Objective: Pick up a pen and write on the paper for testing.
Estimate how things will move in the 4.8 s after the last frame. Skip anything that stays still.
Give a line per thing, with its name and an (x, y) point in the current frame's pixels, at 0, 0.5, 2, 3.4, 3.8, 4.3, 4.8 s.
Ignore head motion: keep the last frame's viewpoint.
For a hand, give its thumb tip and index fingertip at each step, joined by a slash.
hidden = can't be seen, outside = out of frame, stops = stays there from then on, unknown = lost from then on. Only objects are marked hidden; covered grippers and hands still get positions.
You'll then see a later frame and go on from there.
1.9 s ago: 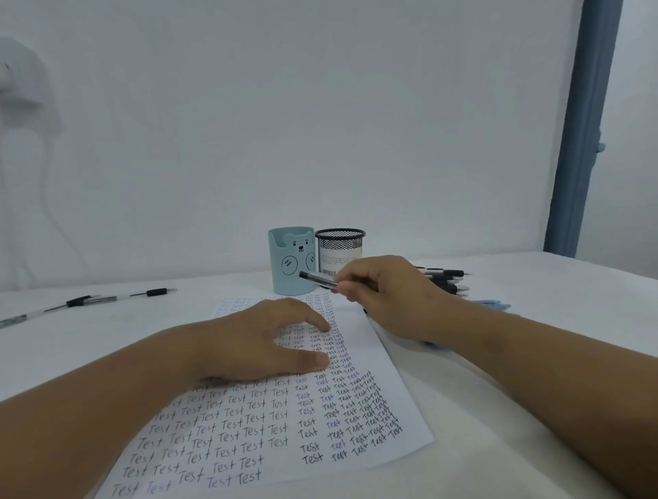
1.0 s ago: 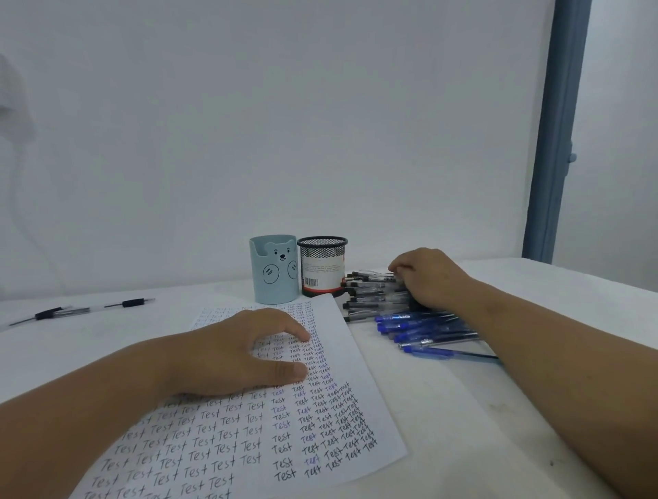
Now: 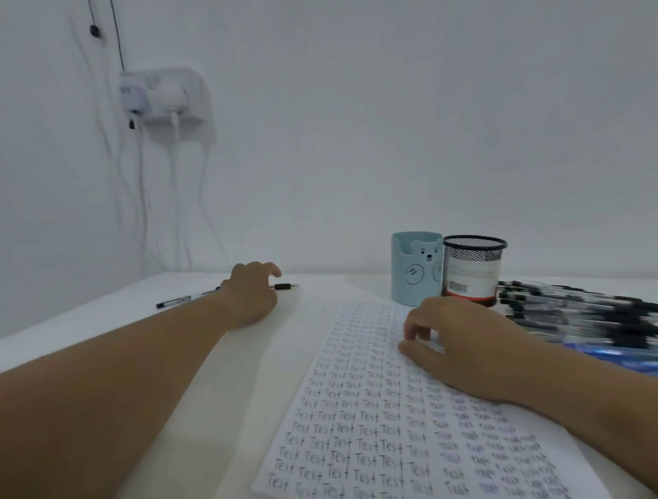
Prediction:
black pen with clear barrel: (257, 288) (285, 265) (398, 287) (591, 356) (590, 357) (593, 354) (591, 351)
left hand: (267, 290)/(279, 275) (283, 258)/(295, 260) (346, 243)/(366, 275) (482, 404)/(473, 357) stops
right hand: (395, 343)/(406, 343) (396, 343)/(409, 342) (453, 351)/(448, 295) (503, 392)/(558, 405) (499, 389)/(555, 401) (505, 385)/(562, 393) (509, 385)/(565, 391)

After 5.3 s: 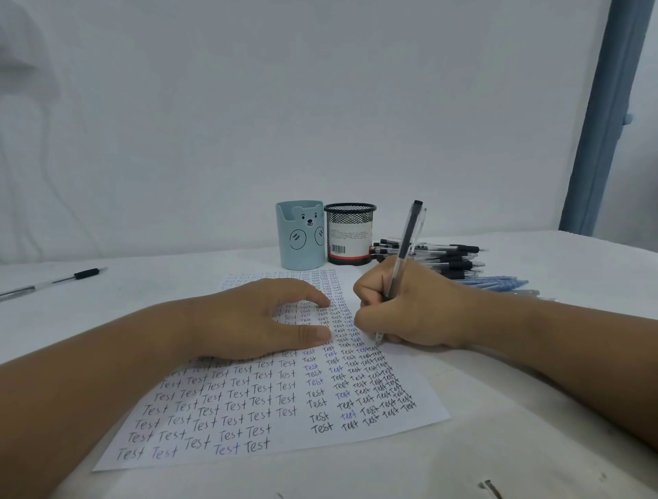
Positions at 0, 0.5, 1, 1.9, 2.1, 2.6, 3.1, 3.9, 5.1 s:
black pen with clear barrel: (398, 272) (414, 232) (369, 227) (425, 227) (424, 239) hidden hidden hidden hidden
black pen with clear barrel: (44, 285) (44, 285) (44, 285) (44, 285) (44, 285) (44, 285) (44, 285) (112, 253) (283, 249)
left hand: (333, 333)/(337, 302) (331, 334)/(337, 301) (333, 332)/(343, 301) (333, 331)/(342, 300) (333, 331)/(344, 298) (327, 300)/(338, 285) (149, 250)/(167, 239) (116, 248)/(130, 246) (235, 223)/(273, 234)
right hand: (361, 316)/(393, 312) (368, 213)/(384, 264) (372, 227)/(363, 244) (439, 223)/(423, 224) (439, 232)/(423, 233) (384, 235)/(370, 231) (219, 309)/(225, 300) (220, 311)/(222, 302) (325, 272)/(325, 272)

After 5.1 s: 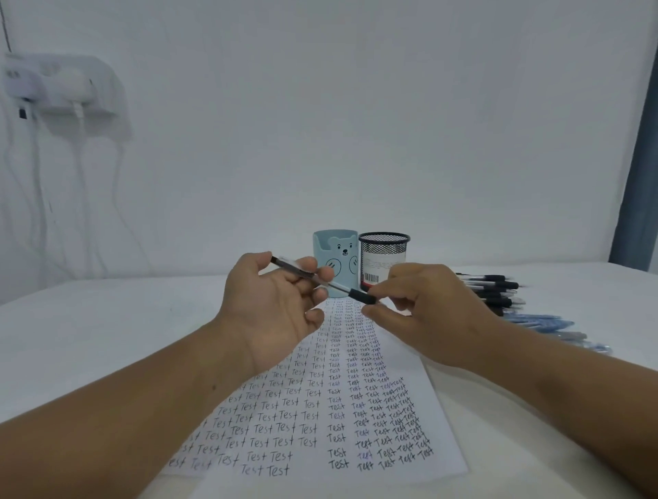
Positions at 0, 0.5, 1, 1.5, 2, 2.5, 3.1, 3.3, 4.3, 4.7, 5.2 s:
black pen with clear barrel: (323, 282) (386, 259) (437, 301) (425, 310) (424, 311) (425, 308) (426, 308) (428, 307) (420, 258) (399, 259) (425, 253)
left hand: (279, 256)/(314, 268) (322, 245)/(361, 263) (379, 384)/(380, 342) (378, 389)/(377, 343) (376, 389)/(378, 344) (378, 387)/(379, 344) (378, 385)/(379, 343) (376, 386)/(379, 344) (375, 383)/(380, 342) stops
right hand: (362, 306)/(361, 305) (389, 301)/(397, 312) (370, 338)/(410, 352) (373, 352)/(412, 358) (371, 353)/(411, 359) (380, 353)/(415, 356) (383, 353)/(420, 353) (386, 347)/(422, 348) (397, 262)/(400, 257) (398, 263)/(388, 268) (431, 252)/(414, 248)

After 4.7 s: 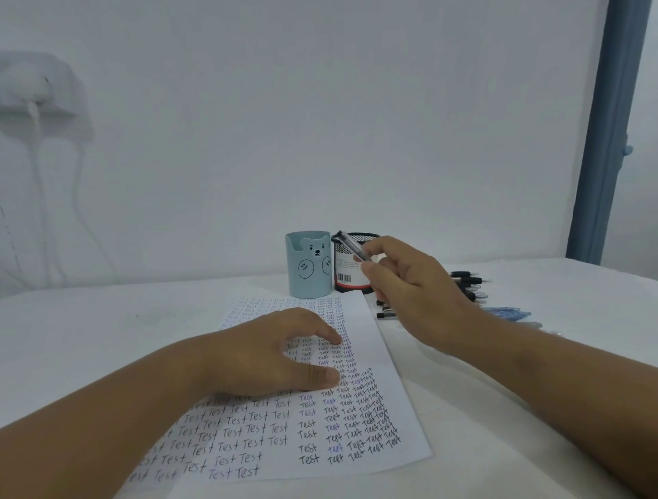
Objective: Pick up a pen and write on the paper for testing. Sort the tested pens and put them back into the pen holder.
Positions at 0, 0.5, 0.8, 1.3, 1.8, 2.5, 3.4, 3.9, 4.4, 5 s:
black pen with clear barrel: (366, 257) (394, 251) (425, 270) (422, 272) hidden hidden hidden hidden hidden hidden
light blue bear pen holder: (309, 264) (309, 264) (309, 264) (309, 264) (309, 264) (306, 248) (383, 282) (370, 283) stops
bunch of blue pens: (501, 317) (501, 317) (501, 317) (501, 317) (501, 317) (501, 317) (501, 317) (496, 335) (499, 336) (506, 330)
left hand: (344, 379)/(350, 340) (346, 376)/(350, 337) (344, 353)/(349, 330) (345, 343)/(352, 328) (324, 268)/(309, 257) (326, 244)/(289, 222) (406, 299)/(391, 244) (393, 295)/(369, 239) (388, 292)/(363, 240) (388, 294)/(359, 238)
right hand: (365, 261)/(356, 266) (399, 250)/(383, 246) (431, 265)/(422, 265) (434, 268)/(426, 267) (366, 292)/(358, 283) (398, 275)/(392, 272) (456, 354)/(442, 301) (454, 347)/(455, 328) (451, 351)/(472, 335) (444, 353)/(477, 338)

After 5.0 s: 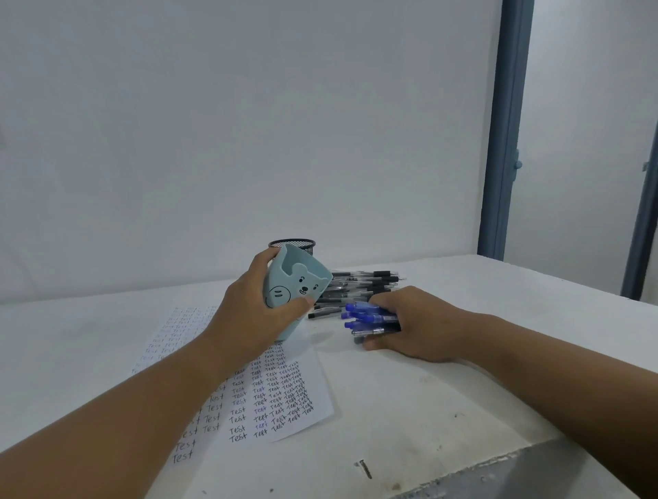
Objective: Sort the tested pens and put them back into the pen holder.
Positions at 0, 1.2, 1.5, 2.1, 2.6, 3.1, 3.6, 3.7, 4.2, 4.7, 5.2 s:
bunch of blue pens: (378, 320) (343, 228) (336, 225) (316, 253) (325, 259) (320, 261) (321, 262) (322, 261) (323, 261) (324, 261) (318, 259)
blue pen: hidden (343, 302) (343, 302) (343, 302) (343, 302) (343, 302) (364, 313) (364, 311) (374, 229) (318, 220) hidden
right hand: (359, 343)/(384, 328) (335, 200)/(331, 210) (324, 201)/(317, 215) (296, 242)/(312, 232) (307, 229)/(313, 238) (382, 295)/(372, 301) (375, 312)/(364, 312) (373, 312)/(362, 314) (390, 229)/(388, 220) (332, 219)/(345, 185) (363, 292)/(351, 298)

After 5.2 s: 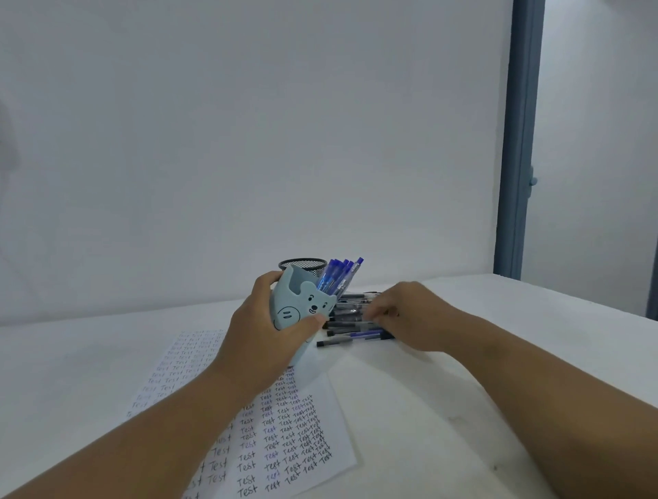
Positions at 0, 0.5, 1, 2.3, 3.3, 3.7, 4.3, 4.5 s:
light blue bear pen holder: (298, 310) (298, 311) (300, 311) (292, 301) (184, 308) stops
bunch of blue pens: (332, 281) (332, 281) (334, 281) (316, 260) (179, 271) stops
blue pen: (375, 333) (368, 336) (379, 272) hidden hidden hidden hidden hidden
left hand: (322, 314)/(294, 273) (323, 314)/(292, 274) (323, 316)/(294, 272) (315, 293)/(280, 263) (205, 300)/(166, 284) (201, 306)/(141, 282) (304, 294)/(273, 272) (319, 288)/(271, 264)
right hand: (379, 315)/(365, 322) (372, 335)/(362, 334) (376, 279)/(367, 266) (337, 265)/(353, 238) (284, 371)/(278, 358) (284, 369)/(280, 354) (360, 293)/(356, 289) (370, 296)/(364, 285)

